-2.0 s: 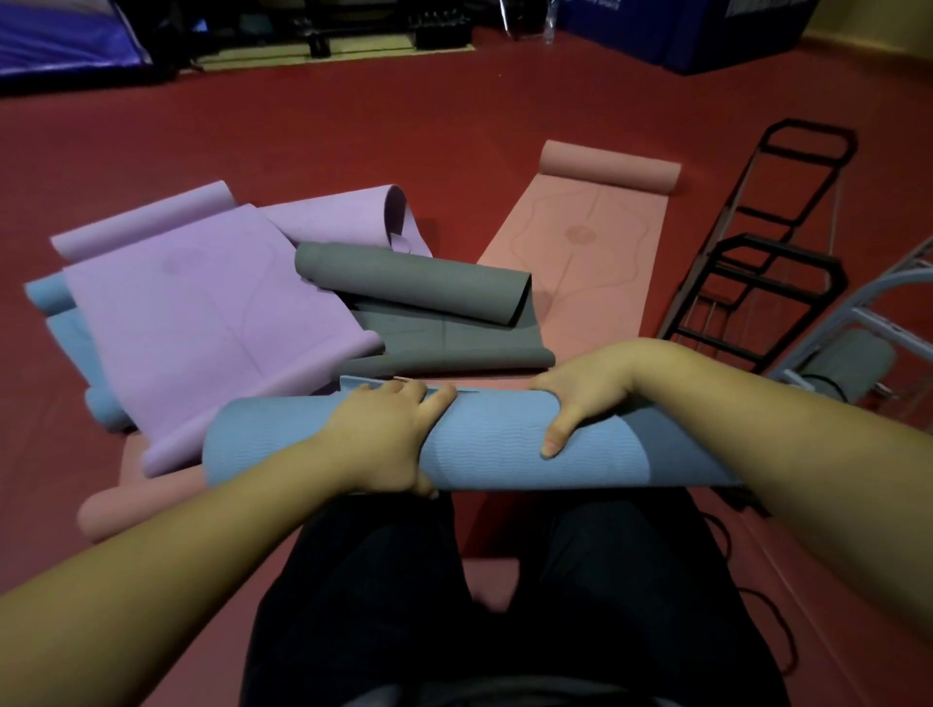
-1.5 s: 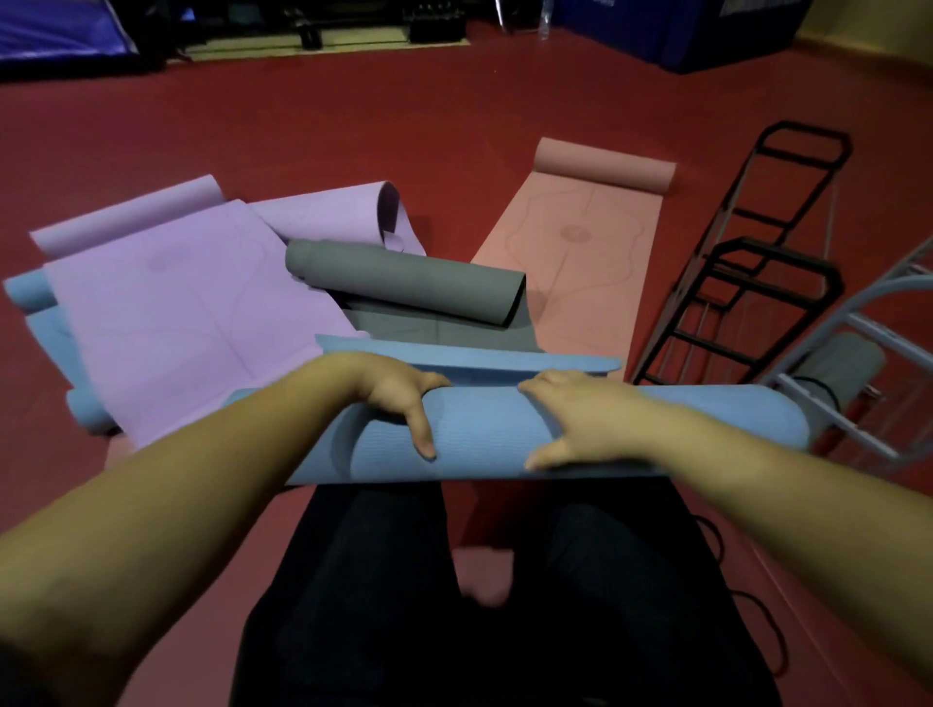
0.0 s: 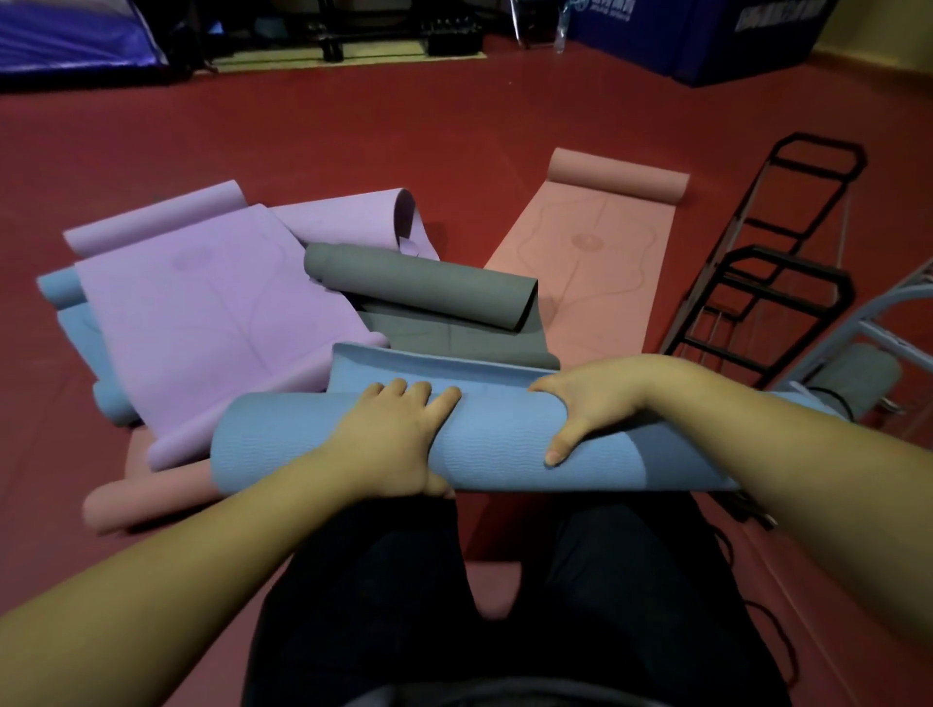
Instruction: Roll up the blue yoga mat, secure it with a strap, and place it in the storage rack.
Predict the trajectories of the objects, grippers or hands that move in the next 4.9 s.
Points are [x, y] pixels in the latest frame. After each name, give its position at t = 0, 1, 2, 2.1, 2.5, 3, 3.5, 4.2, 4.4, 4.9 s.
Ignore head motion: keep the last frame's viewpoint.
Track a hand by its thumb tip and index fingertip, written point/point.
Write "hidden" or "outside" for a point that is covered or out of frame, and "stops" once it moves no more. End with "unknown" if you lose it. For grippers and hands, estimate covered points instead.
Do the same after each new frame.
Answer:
blue yoga mat: [510, 439] [511, 428] [518, 409] [515, 405] [503, 438] [509, 431] [519, 423] [520, 397] stops
left hand: [456, 494]/[454, 392] [457, 427]/[466, 397] [447, 448]/[460, 360] [447, 447]/[459, 360] [440, 479]/[454, 412] [465, 461]/[443, 399] [485, 441]/[448, 383] [480, 383]/[443, 372] [479, 390]/[443, 367] [445, 437]/[466, 354]
right hand: [549, 463]/[531, 413] [522, 475]/[515, 377] [530, 460]/[514, 360] [530, 455]/[513, 360] [550, 483]/[509, 386] [539, 460]/[500, 393] [526, 370]/[523, 318] [538, 268]/[546, 273] [532, 272]/[540, 278] [538, 291]/[550, 302]

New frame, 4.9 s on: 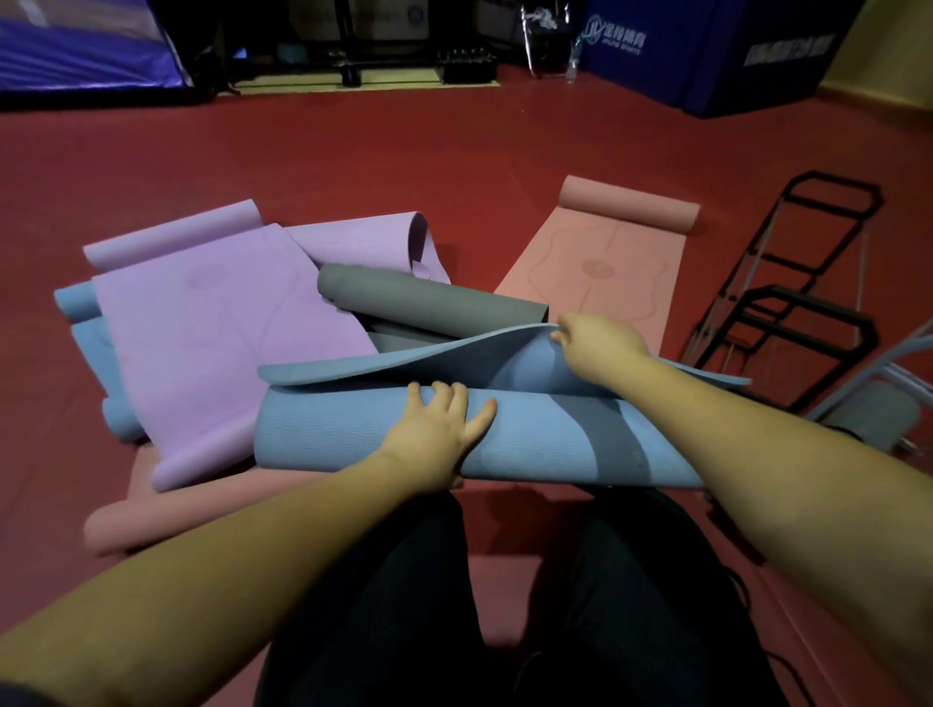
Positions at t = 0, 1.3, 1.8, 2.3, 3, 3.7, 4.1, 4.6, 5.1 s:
blue yoga mat: [536, 431] [526, 451] [528, 440] [481, 345] [521, 386] [522, 443] [521, 460] [526, 446] [526, 443]
left hand: [459, 475]/[483, 391] [485, 408]/[441, 405] [441, 478]/[458, 491] [425, 345]/[457, 343] [467, 359]/[493, 372] [492, 311]/[497, 312] [496, 340]/[513, 331] [493, 329]/[517, 330] [496, 325]/[505, 322]
right hand: [557, 329]/[568, 340] [526, 430]/[552, 406] [516, 391]/[547, 403] [559, 318]/[560, 337] [570, 354]/[545, 371] [580, 318]/[552, 320] [567, 348]/[548, 345] [570, 340]/[541, 343] [565, 340]/[549, 338]

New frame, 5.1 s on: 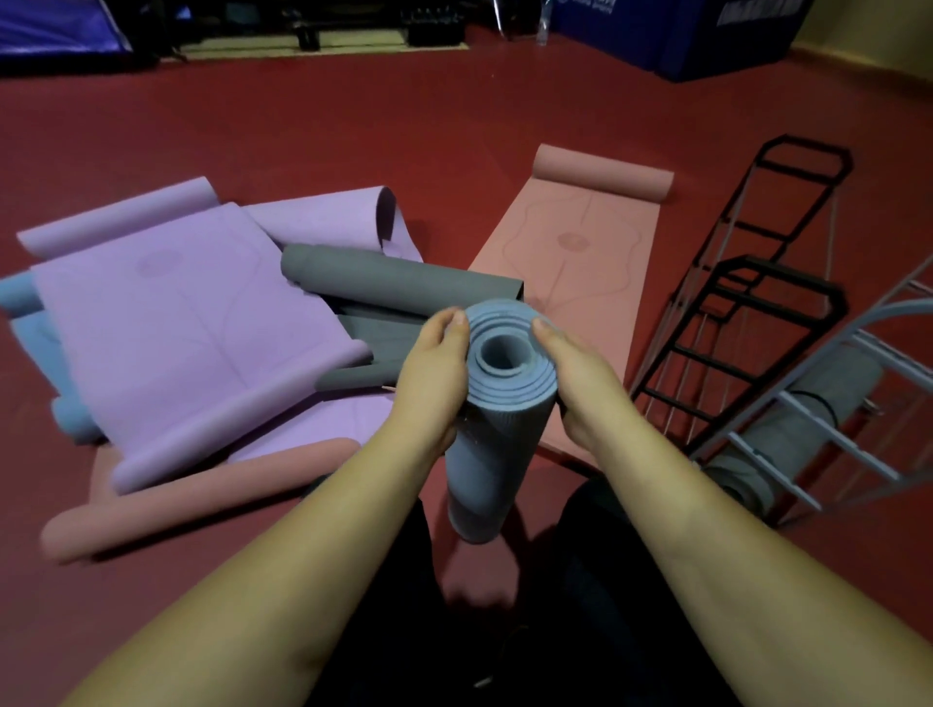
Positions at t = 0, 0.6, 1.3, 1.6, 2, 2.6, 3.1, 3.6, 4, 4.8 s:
blue yoga mat: [496, 434] [497, 427] [581, 428] [600, 450] [608, 463] [605, 444] [588, 423] [490, 433] [460, 443] [454, 420]
black elastic loop strap: hidden hidden hidden [719, 517] [719, 517] [720, 508] [738, 458] [605, 327] [444, 314] [449, 345]
left hand: [458, 311]/[469, 307] [515, 347]/[498, 326] [664, 382]/[645, 366] [694, 418]/[678, 410] [707, 432]/[697, 435] [685, 416]/[672, 413] [649, 390]/[646, 380] [507, 360]/[510, 341] [448, 360]/[424, 318] [427, 321]/[435, 298]
right hand: [533, 324]/[516, 322] [544, 328]/[527, 343] [671, 387]/[644, 389] [735, 518]/[712, 518] [685, 598]/[682, 605] [677, 533]/[680, 551] [726, 478]/[724, 477] [614, 304]/[608, 299] [478, 303]/[470, 303] [499, 377]/[483, 382]

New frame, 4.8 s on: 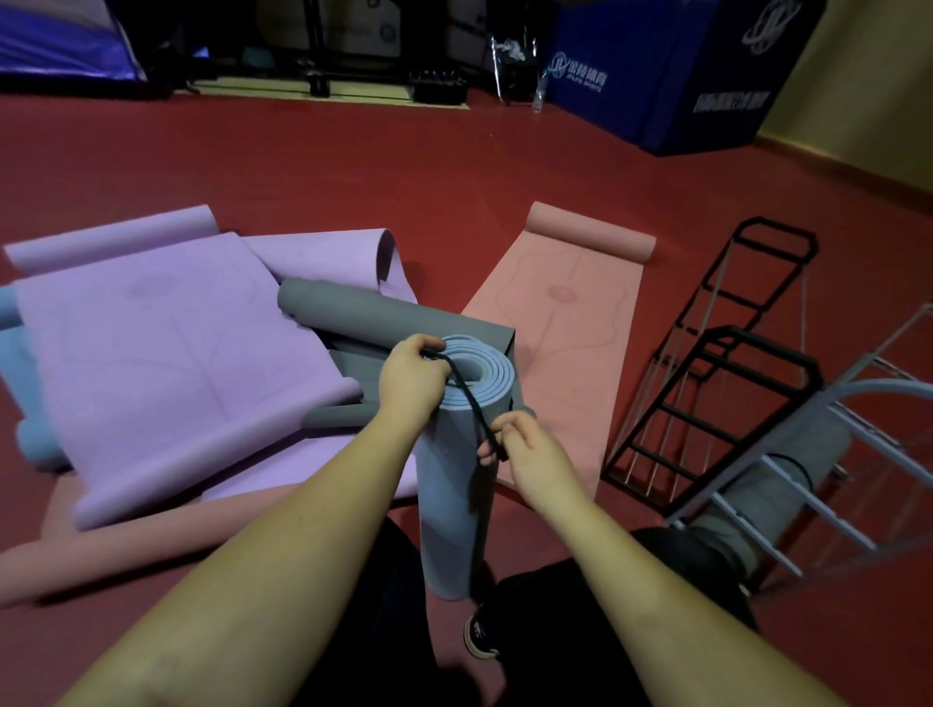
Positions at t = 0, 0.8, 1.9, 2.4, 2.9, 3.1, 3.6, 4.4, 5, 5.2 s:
blue yoga mat: [458, 469] [471, 464] [478, 460] [481, 433] [482, 434] [478, 430] [478, 423] [583, 421] [573, 468] [553, 498]
black elastic loop strap: [469, 399] [474, 438] [489, 454] [494, 437] [493, 439] [491, 440] [492, 442] [589, 419] [613, 452] [608, 471]
left hand: [437, 370]/[446, 348] [427, 390]/[438, 382] [427, 362]/[461, 377] [454, 417]/[466, 424] [455, 409]/[466, 423] [452, 432]/[460, 439] [451, 415]/[459, 428] [572, 405]/[543, 392] [573, 488]/[559, 437] [569, 507]/[549, 472]
right hand: [506, 429]/[491, 433] [536, 397]/[524, 392] [532, 389]/[506, 394] [521, 416]/[504, 427] [516, 432]/[502, 442] [510, 443]/[500, 444] [516, 442]/[494, 458] [636, 431]/[586, 438] [616, 498]/[599, 490] [590, 526]/[581, 530]

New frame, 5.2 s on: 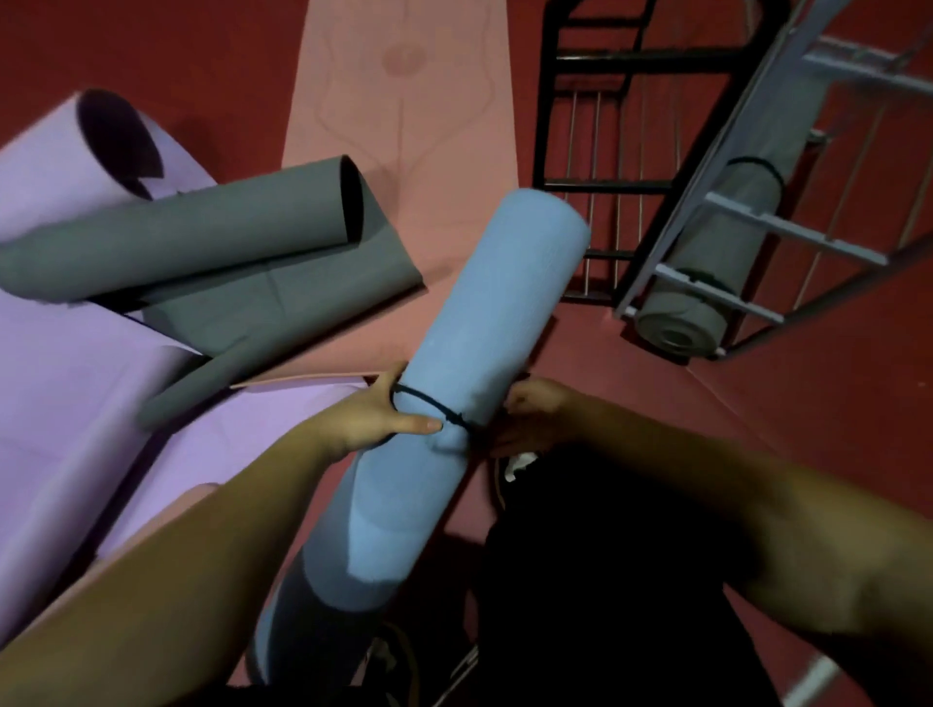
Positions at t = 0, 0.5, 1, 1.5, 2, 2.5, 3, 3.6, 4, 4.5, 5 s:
blue yoga mat: [434, 411] [453, 449] [479, 423] [527, 362] [540, 340] [572, 262] [575, 270] [574, 268] [578, 263] [572, 244] [578, 250]
black elastic loop strap: [436, 405] [504, 392] [536, 350] [563, 289] [565, 277] [591, 212] [592, 212] [591, 214] [593, 200] [577, 196] [582, 185]
black metal storage rack: [627, 124] [627, 124] [627, 124] [627, 124] [627, 124] [607, 157] [612, 117] [614, 145] [601, 136] [604, 166] [612, 159]
left hand: [442, 435]/[423, 371] [490, 424]/[453, 383] [515, 383]/[472, 348] [545, 326]/[495, 313] [540, 372]/[514, 359] [571, 363]/[532, 350] [547, 295]/[539, 301] [569, 155]/[543, 147] [535, 186]/[525, 179] [537, 212]/[536, 213] [542, 228]/[557, 210]
right hand: [501, 414]/[489, 427] [532, 436]/[514, 441] [547, 381]/[537, 386] [584, 328]/[573, 329] [529, 404]/[539, 393] [576, 330]/[589, 322] [567, 376]/[578, 361] [562, 364]/[580, 349] [572, 354]/[584, 341] [570, 340]/[598, 325] [574, 357]/[583, 346]

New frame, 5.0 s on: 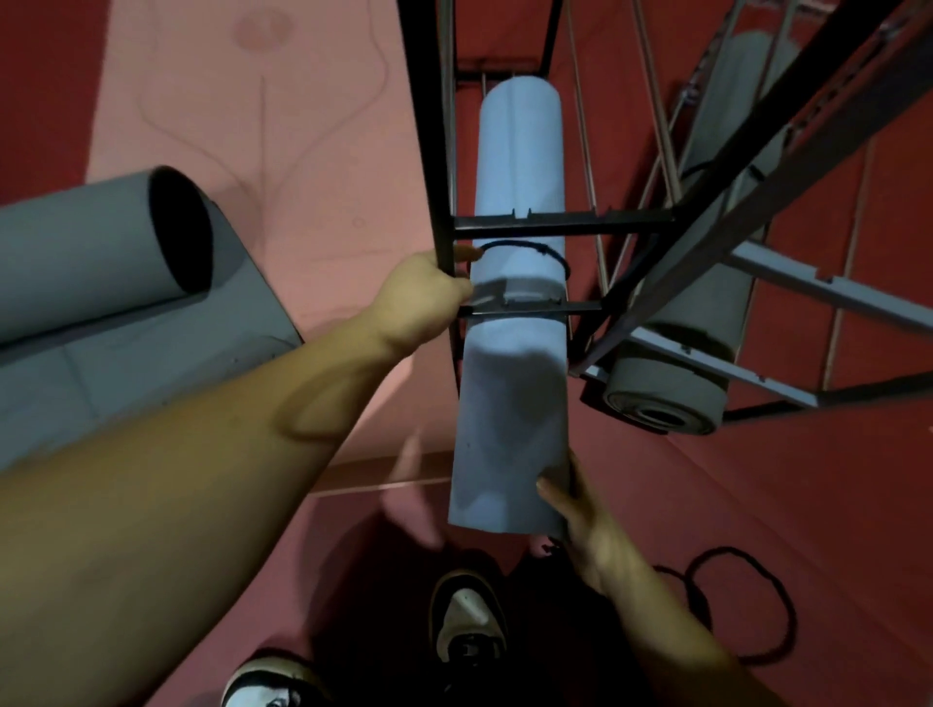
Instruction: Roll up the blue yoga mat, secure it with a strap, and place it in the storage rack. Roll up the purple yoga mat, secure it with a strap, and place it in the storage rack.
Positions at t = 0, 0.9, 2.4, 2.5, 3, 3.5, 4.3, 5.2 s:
blue yoga mat: [518, 292] [515, 299] [529, 193] [527, 191] [527, 191] [527, 191] hidden hidden
black elastic loop strap: [522, 245] [531, 264] [532, 136] [526, 135] [526, 135] hidden hidden hidden
black metal storage rack: [561, 175] [560, 182] [575, 157] [578, 124] [578, 124] [578, 124] hidden hidden
left hand: [462, 284]/[482, 254] [461, 301]/[480, 272] [473, 299]/[465, 277] [464, 326]/[441, 309] outside outside outside unknown
right hand: [529, 485]/[538, 441] [521, 521]/[522, 475] [527, 346]/[562, 343] [533, 383]/[558, 385] outside outside outside unknown

